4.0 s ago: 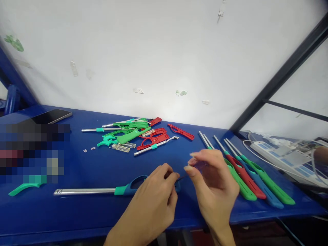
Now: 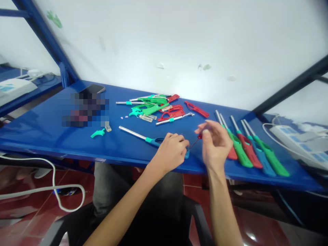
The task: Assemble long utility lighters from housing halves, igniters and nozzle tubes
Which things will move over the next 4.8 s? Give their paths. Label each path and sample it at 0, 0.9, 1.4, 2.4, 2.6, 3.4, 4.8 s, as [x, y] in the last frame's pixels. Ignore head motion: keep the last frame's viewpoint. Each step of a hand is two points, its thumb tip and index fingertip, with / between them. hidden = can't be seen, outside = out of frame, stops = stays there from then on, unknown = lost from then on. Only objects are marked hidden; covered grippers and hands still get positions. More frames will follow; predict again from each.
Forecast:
small screwdriver: [198, 139] [202, 129] [196, 129] [191, 131] [197, 128] [197, 129] [196, 133]
left hand: [191, 152]/[189, 143] [190, 153]/[189, 145] [190, 154]/[189, 146] [189, 155]/[188, 148] [189, 154]/[187, 147] [191, 152]/[190, 145] [187, 145]/[187, 143]
right hand: [204, 130]/[205, 121] [205, 136]/[200, 128] [198, 136]/[196, 127] [196, 138]/[197, 128] [199, 138]/[195, 129] [200, 132]/[203, 134] [196, 140]/[203, 133]

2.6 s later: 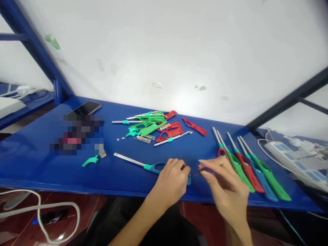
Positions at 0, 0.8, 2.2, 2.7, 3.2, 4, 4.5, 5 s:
small screwdriver: [203, 172] [198, 156] stops
left hand: [190, 179]/[188, 171] [192, 178]/[190, 170] [188, 171]/[187, 167] [190, 173]/[188, 164] [189, 172]/[187, 162] [187, 171]/[186, 163] [177, 168]/[184, 162] [136, 170]/[135, 152]
right hand: [201, 170]/[198, 162] [200, 156]/[204, 157] [197, 163]/[202, 153] [201, 159]/[202, 154] unknown

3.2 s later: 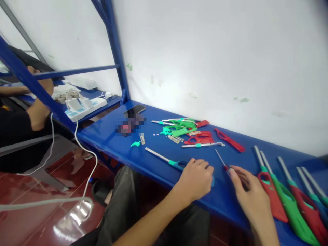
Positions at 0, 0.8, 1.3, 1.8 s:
left hand: [215, 180]/[214, 169] [213, 179]/[213, 170] [202, 169]/[211, 165] [165, 157]/[168, 141]

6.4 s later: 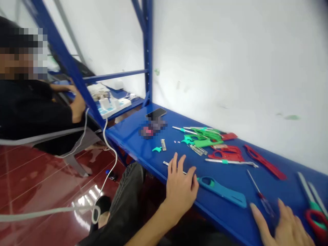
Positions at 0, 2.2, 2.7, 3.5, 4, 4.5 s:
blue utility lighter: [206, 182] [206, 182] [206, 182] [201, 175] [205, 171] [203, 173]
left hand: [192, 175]/[195, 168] [173, 155]/[177, 151] [175, 154]/[177, 152] [175, 155]/[179, 153] [175, 152]/[178, 152] [178, 157]/[180, 154]

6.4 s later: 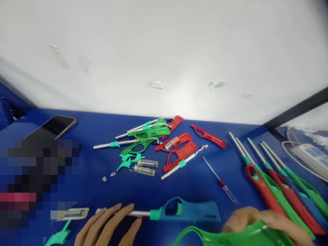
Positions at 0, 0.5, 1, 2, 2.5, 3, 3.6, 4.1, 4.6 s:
green housing half: [151, 133] [151, 133] [151, 133] [146, 134] [150, 132] [202, 213] outside outside outside

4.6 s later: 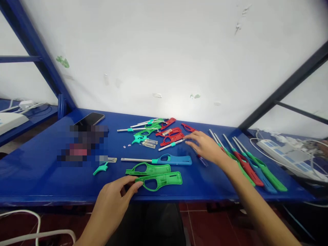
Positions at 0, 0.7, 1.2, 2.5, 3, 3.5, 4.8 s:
green housing half: [150, 169] [155, 153] stops
green housing half: [160, 180] [172, 166] [174, 168] stops
metal nozzle tube with teal collar: [174, 144] [170, 142] [163, 150] [137, 171] [137, 175] [142, 185] [141, 171]
left hand: [141, 178]/[140, 182] [154, 163]/[155, 161] [155, 162]/[160, 146] [147, 168]/[152, 167] [146, 175]/[154, 171] [153, 183]/[163, 178] [151, 169]/[157, 170]
right hand: [185, 144]/[185, 139] [180, 144]/[179, 139] [180, 147]/[179, 147] [173, 171]/[165, 166] [175, 182]/[162, 175] [173, 182]/[166, 182] [177, 178]/[158, 166]

